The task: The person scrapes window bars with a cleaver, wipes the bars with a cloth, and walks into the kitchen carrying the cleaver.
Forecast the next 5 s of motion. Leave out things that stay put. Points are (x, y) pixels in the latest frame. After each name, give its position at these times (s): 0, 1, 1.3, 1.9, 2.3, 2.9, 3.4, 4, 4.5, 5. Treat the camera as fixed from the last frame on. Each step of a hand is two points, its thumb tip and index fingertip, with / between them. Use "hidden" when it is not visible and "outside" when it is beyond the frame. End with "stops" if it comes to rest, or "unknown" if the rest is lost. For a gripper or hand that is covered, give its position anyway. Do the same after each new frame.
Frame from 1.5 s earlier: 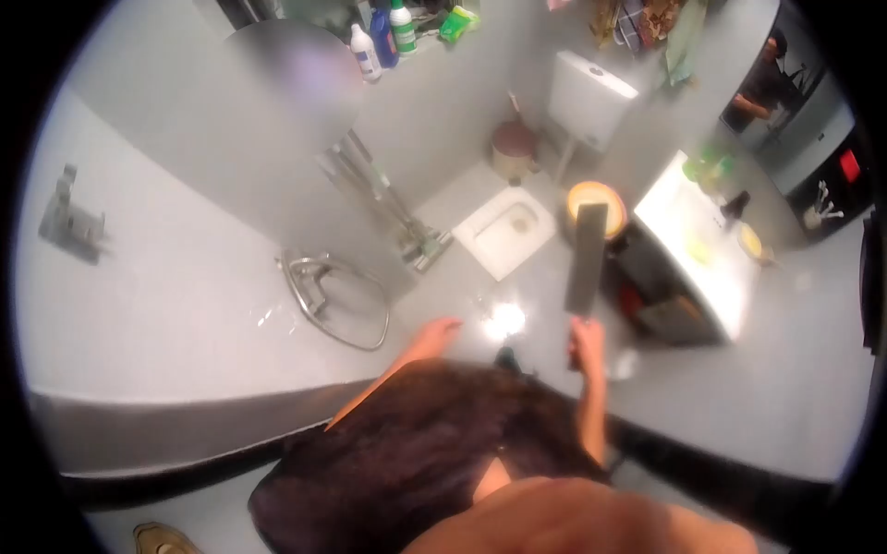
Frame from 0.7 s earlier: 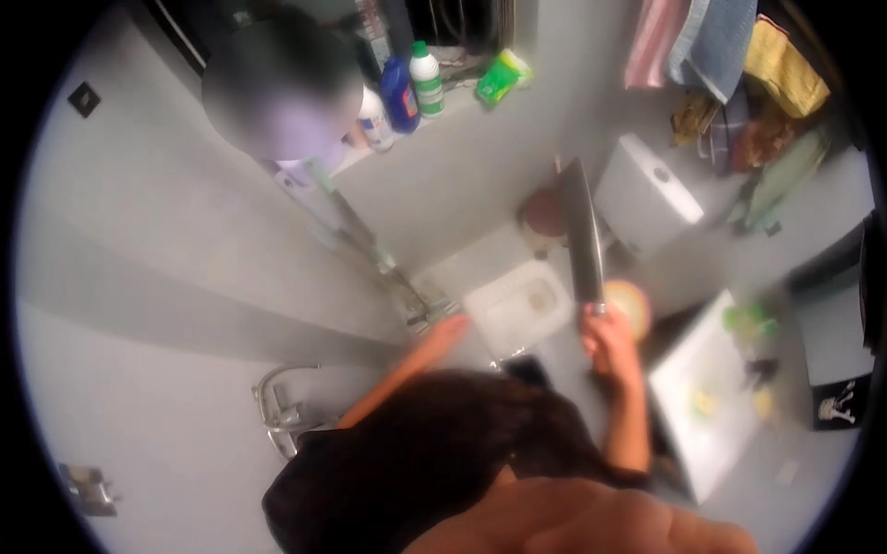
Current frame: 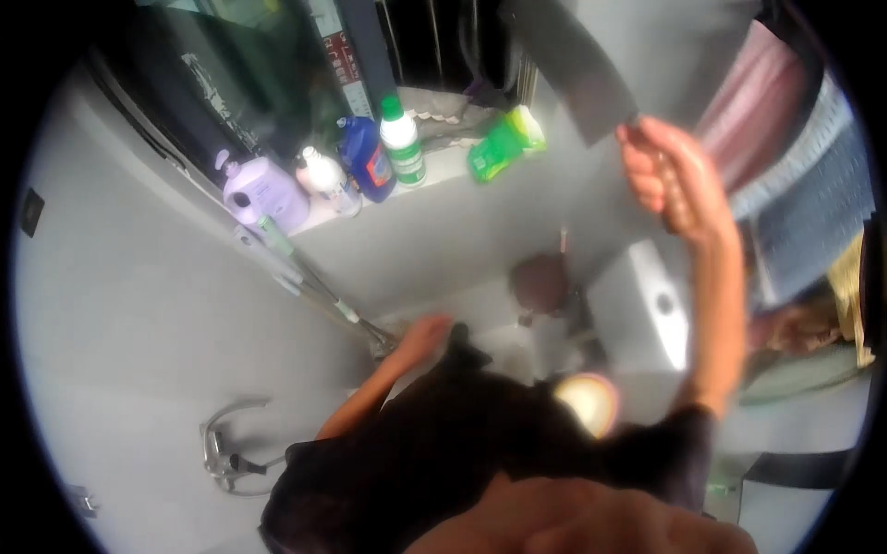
steel cleaver with wooden handle: (589, 80) outside outside outside outside outside stops
left hand: (444, 330)/(448, 323) (458, 218)/(459, 218) (463, 217)/(468, 214) (461, 218)/(466, 216) (461, 225)/(466, 226) (460, 218)/(465, 214) (466, 219)/(470, 214) (465, 212)/(469, 211) (468, 224)/(470, 220) (461, 213)/(467, 215)
right hand: (647, 118)/(629, 140) outside outside outside outside outside outside outside outside outside

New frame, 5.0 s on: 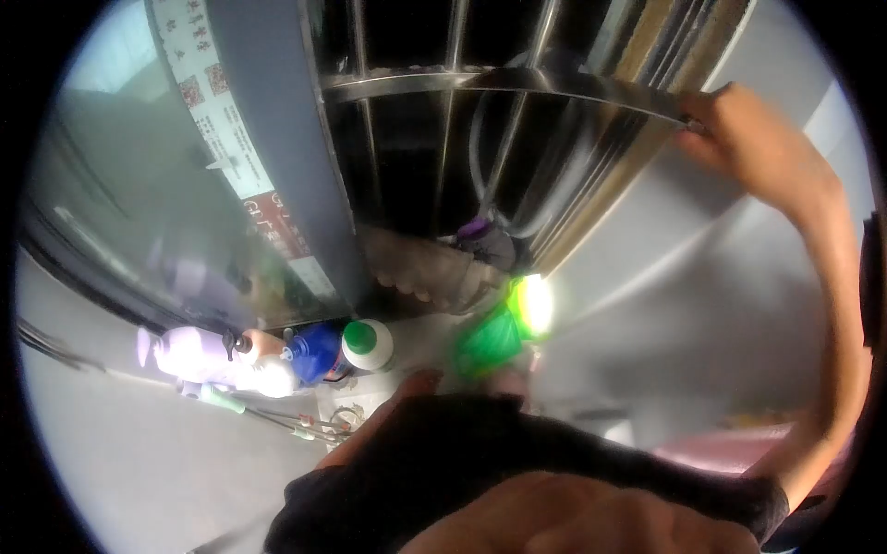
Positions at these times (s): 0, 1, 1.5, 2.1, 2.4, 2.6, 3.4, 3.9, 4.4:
steel cleaver with wooden handle: (596, 87) (545, 96) (522, 86) (497, 71) (469, 54) (464, 59) (428, 53) (455, 37) (505, 102)
left hand: (433, 378)/(440, 377) (429, 392)/(435, 382) (424, 394)/(431, 381) (422, 387)/(429, 381) (426, 383)/(428, 376) (426, 386)/(430, 376) (420, 384)/(419, 376) (424, 396)/(426, 383) (431, 399)/(432, 384)
right hand: (684, 128)/(689, 112) (677, 155)/(681, 133) (651, 137)/(655, 125) (631, 101)/(624, 90) (622, 85)/(609, 78) (609, 87)/(597, 80) (595, 97)/(590, 90) (607, 106)/(605, 97) (595, 219)/(596, 213)

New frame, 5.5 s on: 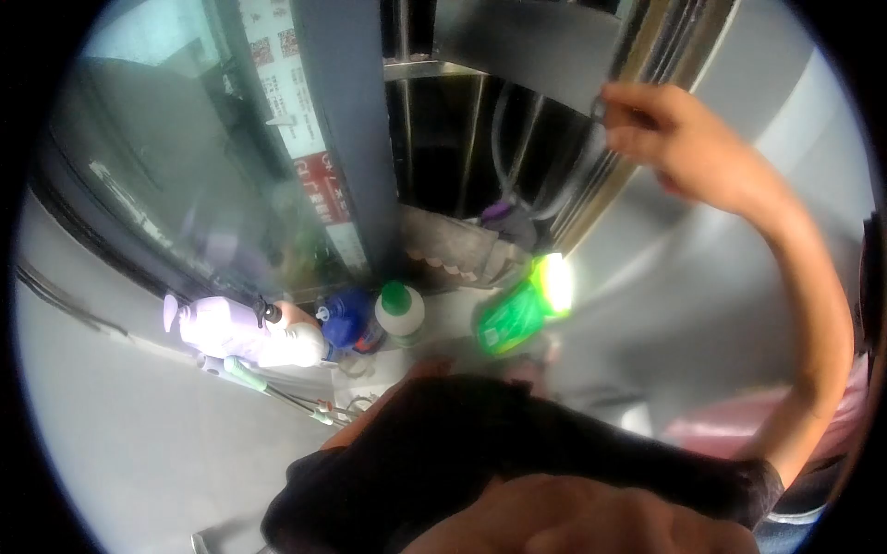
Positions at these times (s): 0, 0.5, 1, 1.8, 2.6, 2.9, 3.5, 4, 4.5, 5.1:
steel cleaver with wooden handle: (541, 51) (534, 46) (531, 84) (534, 47) (529, 43) (525, 40) (532, 43) (559, 81) (557, 57) (514, 40)
right hand: (624, 135)/(625, 128) (614, 129)/(608, 107) (616, 180)/(613, 152) (615, 138)/(609, 107) (612, 119)/(608, 82) (592, 118)/(594, 110) (623, 117)/(631, 124) (633, 166)/(619, 131) (625, 139)/(630, 148) (587, 114)/(596, 119)

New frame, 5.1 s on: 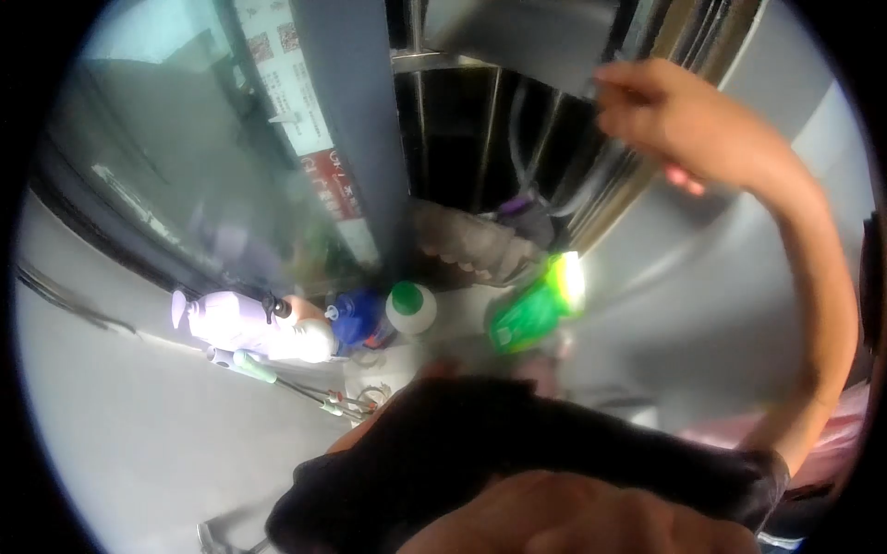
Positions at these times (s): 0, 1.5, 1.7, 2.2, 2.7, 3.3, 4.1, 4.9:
steel cleaver with wooden handle: (534, 33) (546, 50) (546, 44) (491, 19) (525, 29) (523, 41) (538, 57) (678, 83)
left hand: (454, 375)/(454, 362) (403, 195)/(414, 173) (401, 193)/(413, 168) (400, 194)/(405, 171) (400, 195)/(405, 175) (400, 199)/(406, 176) (409, 200)/(411, 172) (400, 212)/(414, 184)
right hand: (613, 117)/(622, 123) (618, 132)/(609, 109) (617, 129)/(606, 113) (573, 69)/(560, 54) (638, 98)/(626, 64) (614, 105)/(598, 74) (599, 113)/(587, 90) (687, 209)/(699, 173)

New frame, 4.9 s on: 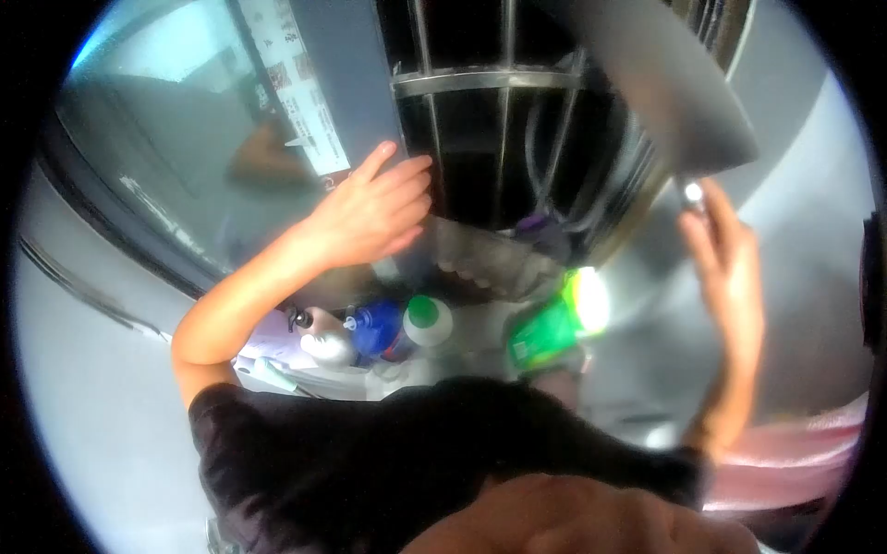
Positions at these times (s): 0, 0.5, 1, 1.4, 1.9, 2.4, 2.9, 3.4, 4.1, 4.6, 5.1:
steel cleaver with wooden handle: (672, 90) (611, 78) (615, 77) (621, 75) (574, 70) (544, 62) (540, 72) (517, 76) (487, 94) (570, 230) (587, 246)
left hand: (412, 229)/(424, 202) (405, 222)/(418, 202) (407, 222)/(421, 198) (408, 224)/(423, 200) (408, 225)/(421, 202) (407, 225)/(422, 204) (409, 228)/(424, 203) (412, 223)/(429, 202) (409, 227)/(429, 204) (399, 282)/(416, 266) (498, 253)/(508, 242)
right hand: (688, 218)/(700, 181) (684, 171)/(681, 142) (681, 169)/(685, 143) (685, 160)/(686, 135) (656, 182)/(656, 151) (613, 146)/(613, 123) (627, 172)/(627, 157) (558, 138)/(555, 114) (553, 188)/(557, 175) (582, 325)/(585, 305) (598, 324)/(599, 308)

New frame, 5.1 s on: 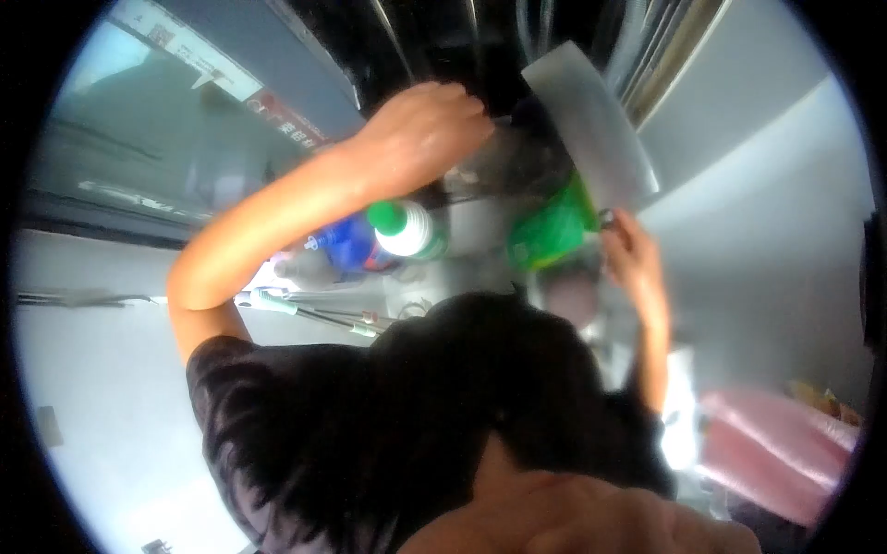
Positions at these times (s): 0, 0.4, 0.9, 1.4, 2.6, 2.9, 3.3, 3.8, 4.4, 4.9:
steel cleaver with wooden handle: (593, 136) (599, 97) (361, 149) (394, 149) (496, 139) (292, 139) (125, 288) (118, 345) (122, 310) (121, 328)
gray and purple cloth: (534, 114) (534, 114) (534, 114) (553, 122) (639, 36) outside outside outside hidden outside
left hand: (463, 145)/(475, 130) (488, 294)/(494, 265) (502, 262)/(493, 239) (459, 280)/(467, 281) (501, 256)/(489, 242) (382, 319)/(373, 307) (240, 344)/(239, 330) (219, 356)/(221, 344) (225, 334)/(228, 325) (227, 347)/(229, 337)
right hand: (608, 234)/(611, 213) (603, 221)/(601, 190) (510, 260)/(491, 238) (566, 133)/(576, 115) (571, 34)/(566, 7) unknown

